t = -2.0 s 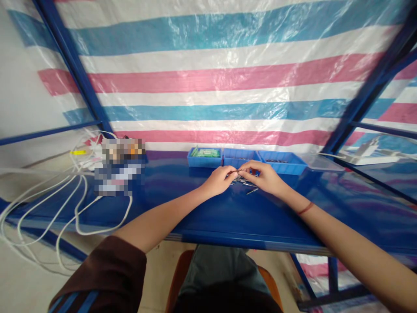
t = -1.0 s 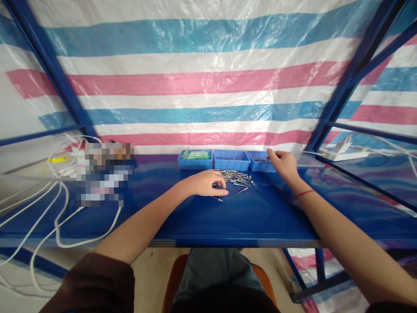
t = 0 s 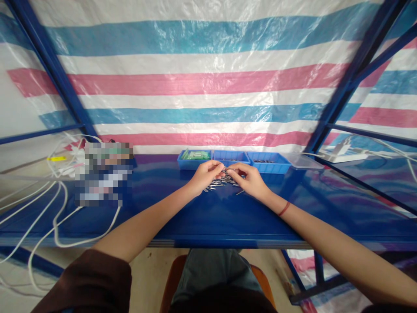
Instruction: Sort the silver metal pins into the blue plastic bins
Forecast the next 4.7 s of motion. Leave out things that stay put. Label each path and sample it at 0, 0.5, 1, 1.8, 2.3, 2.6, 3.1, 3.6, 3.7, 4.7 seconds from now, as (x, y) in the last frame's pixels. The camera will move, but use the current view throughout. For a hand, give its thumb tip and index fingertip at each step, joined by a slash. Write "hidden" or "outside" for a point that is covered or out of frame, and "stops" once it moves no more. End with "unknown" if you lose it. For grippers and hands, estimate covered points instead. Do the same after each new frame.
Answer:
silver metal pin: hidden hidden hidden hidden hidden hidden (226, 175) (228, 169) (239, 155) hidden
left hand: (225, 164)/(223, 167) (232, 170)/(230, 174) (228, 169)/(226, 167) (222, 188)/(222, 184) (229, 185)/(229, 180) (231, 184)/(230, 180) (231, 180)/(227, 182) (229, 174)/(226, 173) (230, 179)/(227, 175) (225, 169)/(226, 171)
right hand: (228, 171)/(226, 172) (231, 169)/(230, 173) (228, 170)/(227, 172) (241, 194)/(238, 192) (233, 175)/(229, 176) (229, 174)/(229, 175) (226, 176)/(227, 177) (231, 169)/(232, 173) (240, 160)/(242, 166) (226, 178)/(225, 180)

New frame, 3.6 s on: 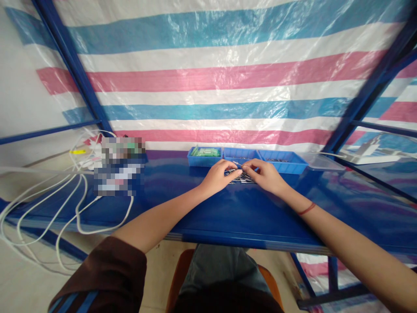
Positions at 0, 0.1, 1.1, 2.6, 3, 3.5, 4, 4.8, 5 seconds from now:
silver metal pin: (239, 166) (251, 153) hidden hidden hidden hidden hidden hidden hidden
silver metal pin: hidden hidden (237, 171) (273, 151) hidden hidden hidden hidden hidden
silver metal pin: hidden hidden hidden hidden hidden (238, 165) (242, 171) (247, 156) (270, 149)
left hand: (240, 172)/(237, 171) (241, 177)/(238, 173) (237, 167)/(237, 168) (238, 184)/(237, 179) (237, 180)/(235, 181) (235, 166)/(235, 166) (241, 174)/(241, 174) (240, 171)/(238, 165) (236, 174)/(238, 171)
right hand: (243, 166)/(243, 171) (253, 158)/(254, 163) (237, 176)/(236, 178) (269, 151)/(270, 156) (254, 157)/(256, 164) (241, 171)/(241, 165) (244, 166)/(245, 169) (247, 161)/(249, 167) (267, 149)/(267, 157)

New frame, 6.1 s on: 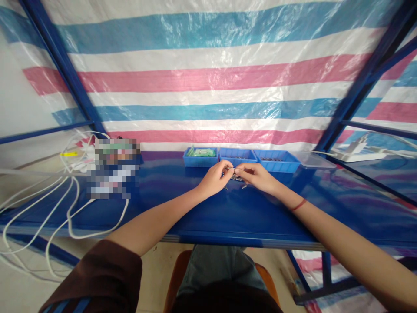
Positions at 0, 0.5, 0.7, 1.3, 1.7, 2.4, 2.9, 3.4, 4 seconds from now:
silver metal pin: (233, 169) (234, 169) (232, 168) (266, 146) hidden hidden hidden hidden hidden
left hand: (233, 170)/(233, 170) (237, 174)/(235, 176) (233, 170)/(229, 170) (236, 175)/(236, 174) (233, 181)/(232, 182) (227, 186)/(227, 189) (226, 181)/(224, 187) (228, 181)/(227, 182) (232, 167)/(234, 169)
right hand: (234, 171)/(236, 177) (234, 171)/(235, 171) (235, 169)/(234, 168) (268, 146)/(266, 152) (254, 154)/(254, 161) (239, 176)/(239, 181) (237, 177)/(240, 185) (236, 178)/(241, 186) (232, 177)/(231, 180)

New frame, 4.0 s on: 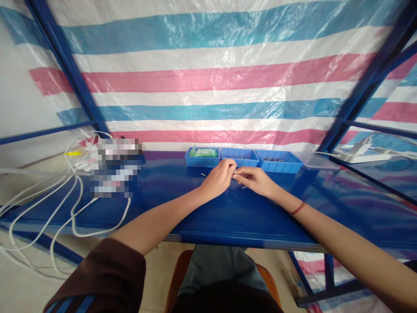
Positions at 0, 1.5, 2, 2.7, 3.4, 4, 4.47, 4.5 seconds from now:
silver metal pin: (235, 172) (237, 163) (265, 147) hidden hidden hidden hidden hidden
silver metal pin: hidden hidden hidden hidden (238, 174) (237, 170) (244, 156) (249, 153)
left hand: (234, 167)/(236, 169) (234, 165)/(235, 163) (231, 179)/(229, 176) (229, 179)/(228, 181) (238, 172)/(235, 174) (237, 172)/(234, 173) (237, 175)/(235, 166) (236, 176)/(235, 168)
right hand: (234, 177)/(232, 180) (239, 168)/(239, 167) (268, 149)/(268, 150) (245, 172)/(240, 171) (240, 178)/(242, 182) (240, 171)/(236, 171) (252, 159)/(250, 161) (255, 156)/(253, 159)

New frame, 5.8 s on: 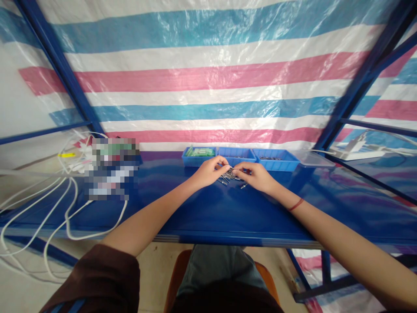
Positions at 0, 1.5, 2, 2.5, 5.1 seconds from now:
left hand: (229, 168)/(228, 168) (205, 187)/(206, 173) (226, 180)/(227, 180) (231, 170)/(230, 171) (229, 181)/(231, 177)
right hand: (233, 171)/(232, 175) (250, 171)/(253, 171) (239, 177)/(237, 179) (231, 178)/(230, 176) unknown

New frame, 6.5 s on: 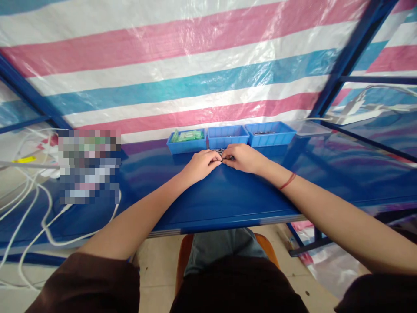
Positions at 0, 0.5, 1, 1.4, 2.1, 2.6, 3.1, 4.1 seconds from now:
silver metal pin: hidden (220, 149) (222, 150) (231, 141) hidden hidden hidden hidden
left hand: (219, 162)/(221, 162) (219, 153)/(217, 147) (219, 149)/(219, 147) (223, 156)/(222, 149) (221, 158)/(221, 159) (221, 149)/(220, 147) (220, 150)/(221, 149) (217, 158)/(221, 159)
right hand: (226, 161)/(223, 162) (226, 150)/(225, 154) (222, 153)/(223, 156) (233, 138)/(234, 143) (233, 145)/(232, 149) (223, 153)/(225, 156) (224, 146)/(226, 148) (224, 160)/(222, 159)

